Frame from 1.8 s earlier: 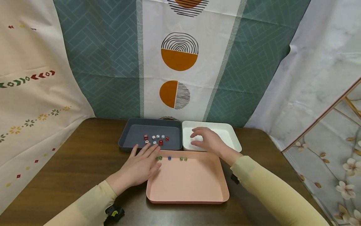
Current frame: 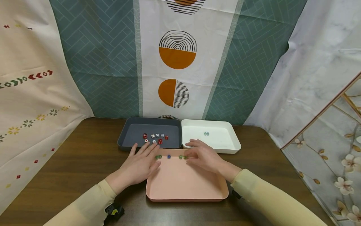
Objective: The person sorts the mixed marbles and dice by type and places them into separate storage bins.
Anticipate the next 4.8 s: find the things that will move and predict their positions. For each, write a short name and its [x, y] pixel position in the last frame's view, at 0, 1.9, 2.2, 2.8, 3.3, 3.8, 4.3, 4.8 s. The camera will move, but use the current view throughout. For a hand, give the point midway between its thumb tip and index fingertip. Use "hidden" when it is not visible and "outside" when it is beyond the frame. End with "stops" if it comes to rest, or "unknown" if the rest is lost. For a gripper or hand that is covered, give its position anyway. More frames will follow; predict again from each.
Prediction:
light green glass marble: [185, 157] [186, 155] [188, 150] [189, 140] [191, 132] [193, 130] [194, 133] [194, 134]
right hand: [184, 160] [187, 156] [188, 152] [188, 142] [190, 134] [192, 132] [193, 133] [194, 135]

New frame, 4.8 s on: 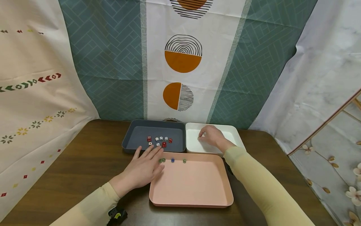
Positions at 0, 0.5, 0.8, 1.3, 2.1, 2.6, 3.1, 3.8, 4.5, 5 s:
right hand: [198, 139] [199, 138] [201, 138] [199, 141] [193, 154] [188, 160] [184, 162] [183, 163] stops

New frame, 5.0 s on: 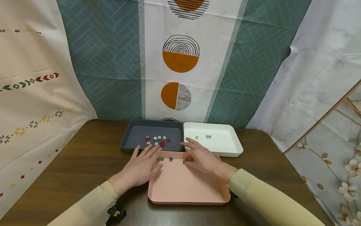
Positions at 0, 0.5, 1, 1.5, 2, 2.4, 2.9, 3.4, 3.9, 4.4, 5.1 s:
green glass marble: [184, 162] [185, 158] [189, 151] [195, 145] [197, 142] [199, 139] [200, 139] [200, 139] [200, 138] [206, 138] [206, 138]
right hand: [183, 163] [184, 160] [190, 153] [195, 148] [197, 144] [199, 141] [200, 140] [200, 141] [200, 140] [201, 139] [196, 147]

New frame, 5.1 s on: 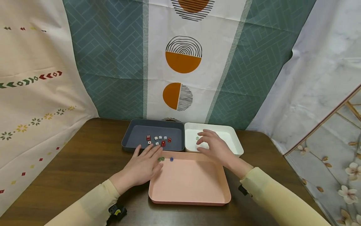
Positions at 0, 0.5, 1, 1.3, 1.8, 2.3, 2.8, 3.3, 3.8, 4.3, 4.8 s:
blue glass marble: [171, 159] [171, 159] [171, 159] [171, 159] [171, 159] [171, 159] [172, 160] [173, 161] [173, 162] [173, 161] [175, 153]
right hand: [197, 148] [187, 153] [182, 154] [178, 154] [175, 158] [172, 159] [169, 161] [173, 162] [172, 163] [172, 161] [175, 155]

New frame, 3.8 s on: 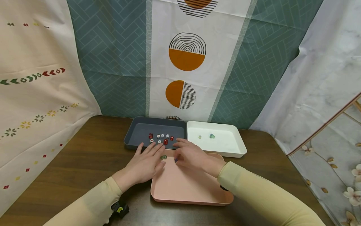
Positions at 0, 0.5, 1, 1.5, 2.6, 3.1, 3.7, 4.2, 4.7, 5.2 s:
blue glass marble: [175, 161] [175, 159] [178, 151] [184, 147] [202, 136] [207, 133] [206, 134] [205, 137] stops
right hand: [175, 162] [175, 160] [177, 154] [183, 149] [201, 138] [206, 136] [205, 136] stops

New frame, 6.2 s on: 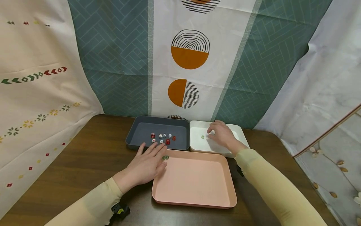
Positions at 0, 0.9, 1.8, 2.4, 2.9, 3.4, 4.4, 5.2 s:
green glass marble: [167, 158] [167, 158] [167, 158] [167, 158] [167, 158] [167, 158] [172, 159] [182, 153]
right hand: [207, 135] [198, 140] [179, 156] [171, 158] [168, 157] [165, 159] [171, 161] [181, 154]

